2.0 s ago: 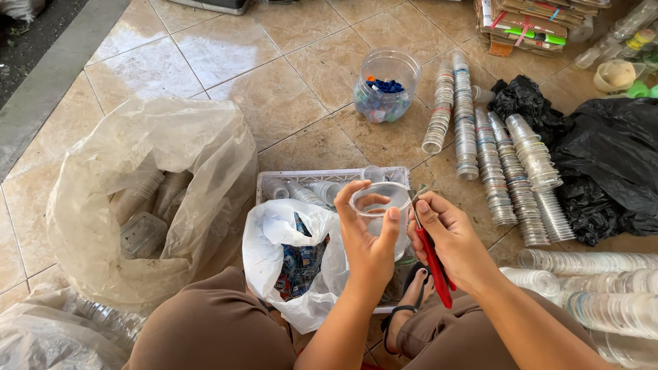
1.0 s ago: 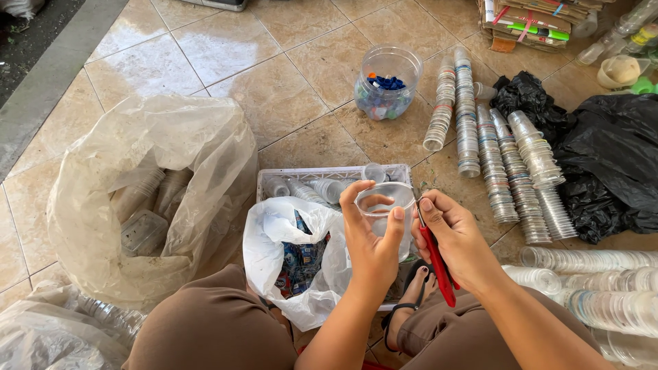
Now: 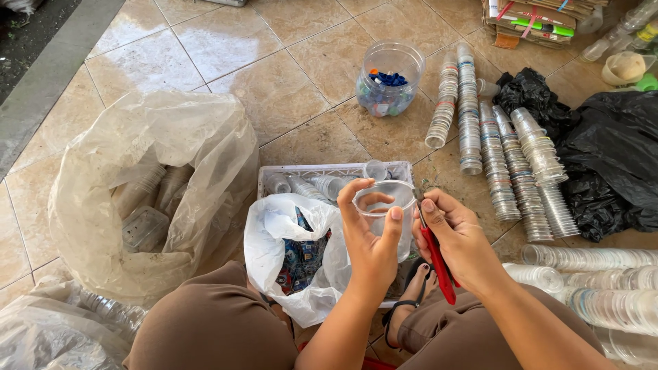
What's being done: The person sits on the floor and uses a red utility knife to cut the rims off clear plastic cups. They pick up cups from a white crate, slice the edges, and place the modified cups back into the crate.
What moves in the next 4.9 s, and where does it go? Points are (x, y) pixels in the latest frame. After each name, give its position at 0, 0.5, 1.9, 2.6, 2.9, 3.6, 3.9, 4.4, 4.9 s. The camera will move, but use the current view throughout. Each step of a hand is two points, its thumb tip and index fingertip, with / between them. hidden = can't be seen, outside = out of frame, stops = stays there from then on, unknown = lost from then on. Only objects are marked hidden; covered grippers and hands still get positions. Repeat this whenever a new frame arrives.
clear plastic cup: (390, 213) (387, 215) (281, 234) (365, 228) (392, 224) (435, 245) (458, 263) (424, 209) (419, 223)
red utility knife: (435, 253) (445, 246) (356, 244) (419, 237) (443, 242) (498, 246) (506, 243) (506, 196) (500, 228)
left hand: (396, 207)/(366, 183) (410, 231)/(364, 191) (331, 252)/(243, 242) (379, 267)/(337, 208) (406, 266)/(371, 210) (418, 261)/(431, 200) (447, 248)/(470, 240) (443, 249)/(418, 172) (446, 275)/(390, 192)
right hand: (426, 199)/(415, 215) (458, 183)/(428, 202) (340, 246)/(350, 238) (407, 212)/(394, 196) (428, 218)/(427, 202) (473, 230)/(473, 219) (467, 237)/(465, 228) (544, 154)/(507, 162) (455, 262)/(452, 223)

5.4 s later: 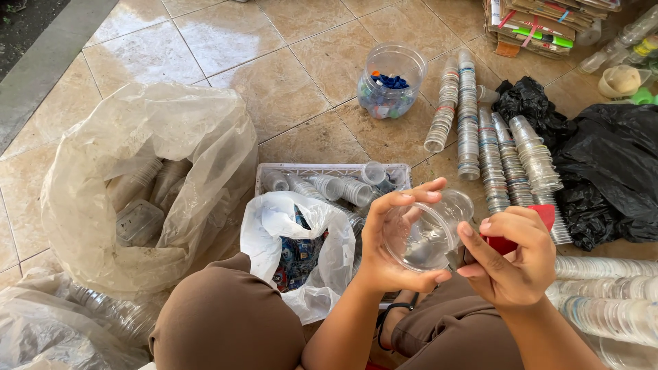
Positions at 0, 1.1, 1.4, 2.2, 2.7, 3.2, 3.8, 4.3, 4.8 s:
clear plastic cup: (427, 230) (433, 242) (441, 231) (443, 238) (433, 223) (430, 217) (429, 213) (423, 205) (429, 216)
red utility knife: (506, 236) (505, 238) (505, 237) (509, 249) (511, 245) (511, 241) (504, 241) (521, 234) (495, 228)
left hand: (446, 279)/(412, 204) (450, 286)/(417, 212) (455, 274)/(429, 193) (451, 280)/(439, 229) (440, 263)/(422, 207) (442, 250)/(429, 213) (442, 244)/(432, 211) (434, 228)/(428, 194) (437, 237)/(435, 193)
right hand: (454, 265)/(459, 230) (463, 276)/(460, 234) (460, 266)/(461, 227) (462, 283)/(486, 246) (458, 275)/(489, 247) (459, 260)/(500, 236) (455, 258)/(498, 231) (509, 264)/(508, 197) (469, 211)/(466, 226)

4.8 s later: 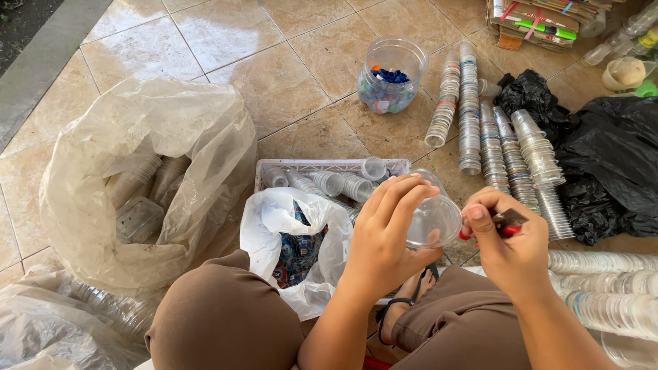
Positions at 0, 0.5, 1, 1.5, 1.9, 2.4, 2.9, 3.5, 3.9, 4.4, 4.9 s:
clear plastic cup: (429, 213) (398, 198) (411, 202) (430, 201) (422, 200) (438, 213) (432, 213) (435, 216) (444, 222) (445, 208) (445, 209)
red utility knife: (497, 225) (467, 227) (484, 223) (486, 231) (495, 215) (492, 224) (481, 227) (484, 223) (494, 225) (495, 228) (490, 226)
left hand: (437, 235)/(435, 190) (416, 223)/(393, 175) (422, 227)/(394, 182) (434, 223)/(428, 193) (431, 228)/(416, 172) (445, 250)/(423, 184) (435, 243)/(422, 187) (433, 240)/(427, 193) (438, 259)/(444, 210) (429, 238)/(438, 191) (440, 247)/(444, 195)
right hand: (470, 208)/(467, 223) (439, 210)/(432, 210) (468, 206)/(459, 192) (459, 228)/(469, 212) (511, 211)/(485, 190) (469, 236)/(477, 208) (450, 260)/(459, 215) (450, 256)/(459, 210) (458, 234)/(474, 212) (455, 244)/(471, 215) (446, 243)/(465, 214)

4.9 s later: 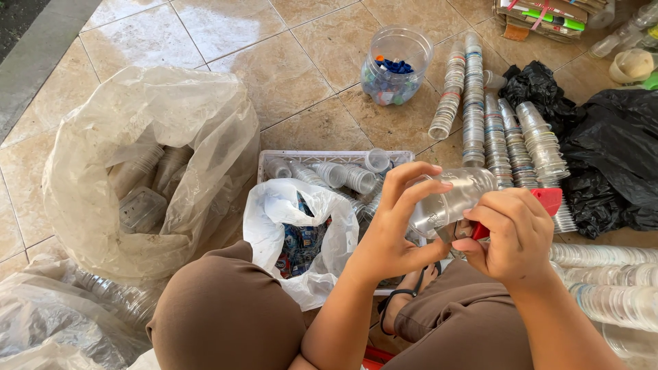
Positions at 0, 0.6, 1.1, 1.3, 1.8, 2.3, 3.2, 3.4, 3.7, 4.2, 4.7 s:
clear plastic cup: (450, 202) (445, 207) (441, 201) (439, 203) (447, 216) (444, 211) (405, 217) (309, 197) (238, 176) (382, 194) (569, 268)
red utility knife: (496, 220) (493, 221) (490, 220) (489, 223) (498, 220) (492, 222) (465, 225) (428, 205) (361, 212) (444, 216) (618, 286)
left hand: (444, 241)/(449, 188) (444, 243)/(454, 181) (444, 238)/(426, 163) (446, 241)/(426, 164) (448, 247)/(443, 176) (440, 247)/(438, 184) (408, 231)/(410, 180) (340, 208)/(303, 158) (263, 194)/(172, 176) (391, 260)/(299, 179) (372, 200)/(334, 152)
right hand: (450, 237)/(470, 208) (445, 236)/(469, 207) (442, 230)/(465, 205) (439, 232)/(464, 206) (453, 232)/(476, 206) (449, 242)/(467, 214) (436, 213)/(440, 222) (395, 202)/(406, 208) (335, 225)/(340, 205) (432, 195)/(431, 175) (573, 270)/(602, 266)

